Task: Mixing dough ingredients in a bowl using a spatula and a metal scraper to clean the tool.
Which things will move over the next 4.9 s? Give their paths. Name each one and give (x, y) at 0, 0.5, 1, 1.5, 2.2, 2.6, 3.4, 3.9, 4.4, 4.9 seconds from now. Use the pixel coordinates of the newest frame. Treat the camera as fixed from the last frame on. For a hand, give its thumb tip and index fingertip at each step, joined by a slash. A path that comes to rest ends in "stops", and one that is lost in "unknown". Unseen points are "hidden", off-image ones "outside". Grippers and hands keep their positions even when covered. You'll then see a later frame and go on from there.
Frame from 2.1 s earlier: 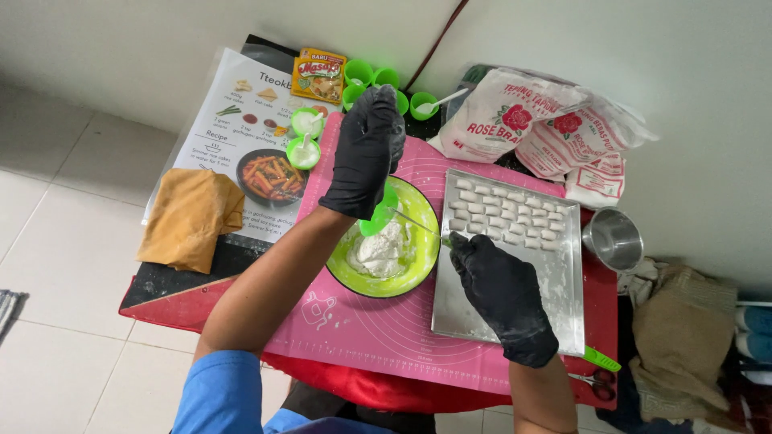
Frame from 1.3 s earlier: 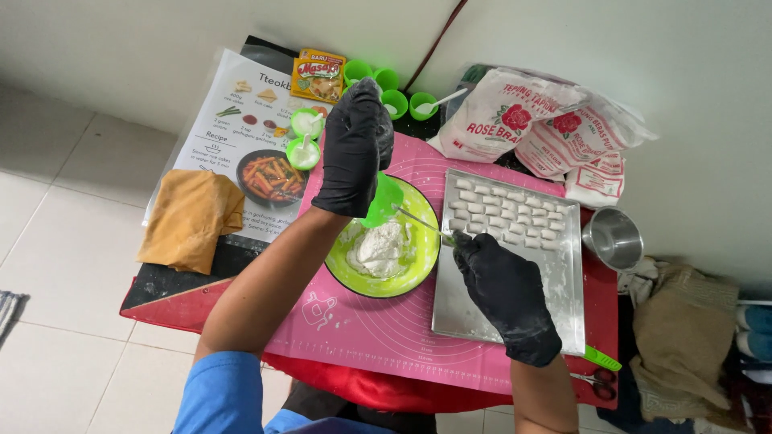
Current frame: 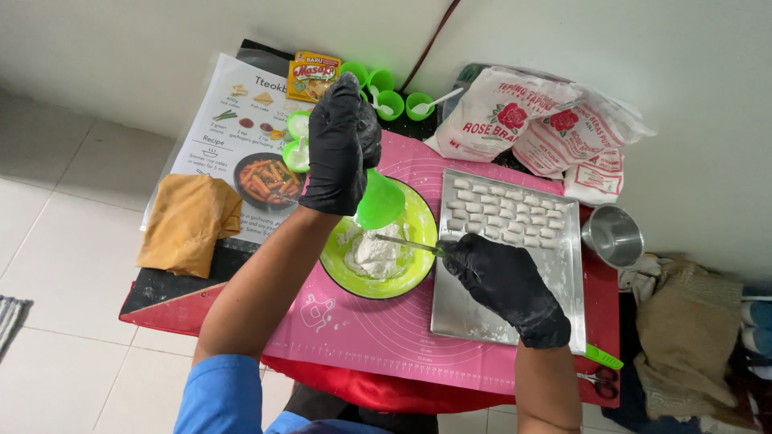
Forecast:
green plastic spatula: (375, 190) (374, 190) (393, 210) (421, 227) hidden hidden hidden hidden hidden hidden
left hand: (361, 80)/(372, 101) (356, 77)/(365, 105) (391, 118)/(388, 100) (422, 156)/(417, 129) (414, 135)/(419, 128) (401, 152)/(409, 140) (436, 162)/(439, 148) (409, 135)/(407, 117) (422, 159)/(413, 133) (401, 133)/(397, 109)
right hand: (449, 262)/(449, 249) (446, 262)/(445, 249) (457, 272)/(469, 255) (447, 264)/(466, 256) (458, 275)/(463, 247) (449, 269)/(451, 240) (444, 260)/(451, 241) (455, 262)/(462, 242) (450, 256)/(455, 236) (450, 253)/(457, 229)

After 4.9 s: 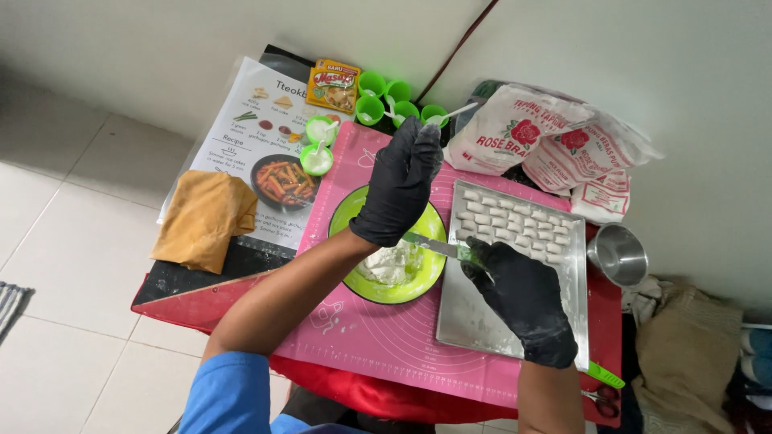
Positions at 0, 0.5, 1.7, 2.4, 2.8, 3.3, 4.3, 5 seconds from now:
green plastic spatula: hidden (395, 201) (372, 227) (409, 212) (436, 205) (418, 209) (416, 222) (414, 225)
green-handled metal knife: (460, 252) (536, 293) hidden (545, 327) stops
left hand: (422, 141)/(419, 118) (384, 111)/(395, 110) (354, 178)/(351, 200) (404, 217)/(418, 206) (373, 194)/(367, 170) (360, 197)/(357, 193) stops
right hand: (462, 261)/(470, 238) (541, 313)/(548, 291) (478, 294)/(482, 261) (414, 234)/(421, 208) (428, 213)/(435, 193) (412, 216)/(415, 201) (408, 227)/(410, 213) (406, 230)/(409, 212)

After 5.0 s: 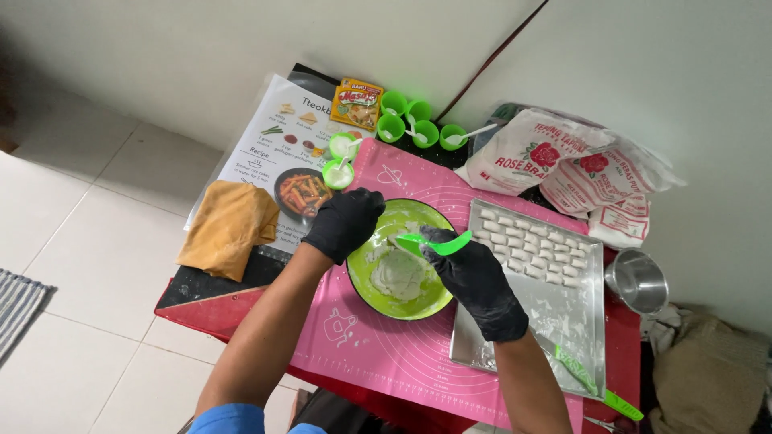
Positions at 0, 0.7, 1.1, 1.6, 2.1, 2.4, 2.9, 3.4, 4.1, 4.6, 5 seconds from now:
green plastic spatula: (428, 245) (414, 251) (415, 252) (411, 255) (438, 264) (423, 278) (430, 283) (416, 293) (421, 278) (462, 237) (487, 221)
left hand: (376, 215)/(373, 210) (378, 216)/(372, 211) (379, 215)/(374, 212) (378, 217)/(374, 213) (377, 218)/(374, 212) (378, 213)/(374, 212) (377, 214)/(374, 211) (378, 215)/(374, 211) (377, 215)/(373, 212) (381, 218)/(380, 214) (387, 225)/(388, 222)
right hand: (420, 250)/(424, 232) (398, 257)/(407, 243) (405, 258)/(415, 241) (398, 261)/(403, 247) (419, 271)/(422, 256) (417, 290)/(413, 272) (425, 298)/(422, 277) (409, 301)/(405, 282) (409, 290)/(406, 275) (436, 246)/(446, 234) (481, 215)/(476, 209)

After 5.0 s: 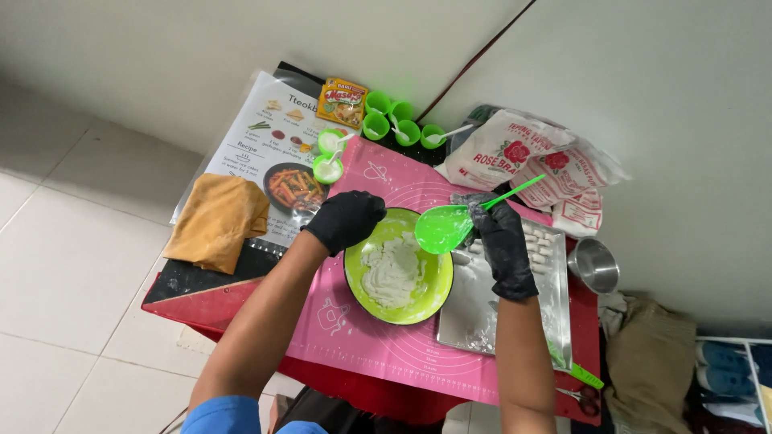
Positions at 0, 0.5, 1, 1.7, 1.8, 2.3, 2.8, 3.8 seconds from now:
green plastic spatula: (473, 211) (412, 159) (419, 192) stops
white dough: (392, 270) (392, 270) (392, 270) (388, 286) (390, 287) (381, 282) (374, 280) hidden
right hand: (468, 205)/(462, 200) (419, 180)/(428, 167) (414, 192)/(418, 180) (391, 317)/(377, 269) (391, 314)/(376, 272) (388, 299)/(378, 273) (367, 302)/(362, 268) (383, 292)/(364, 272)

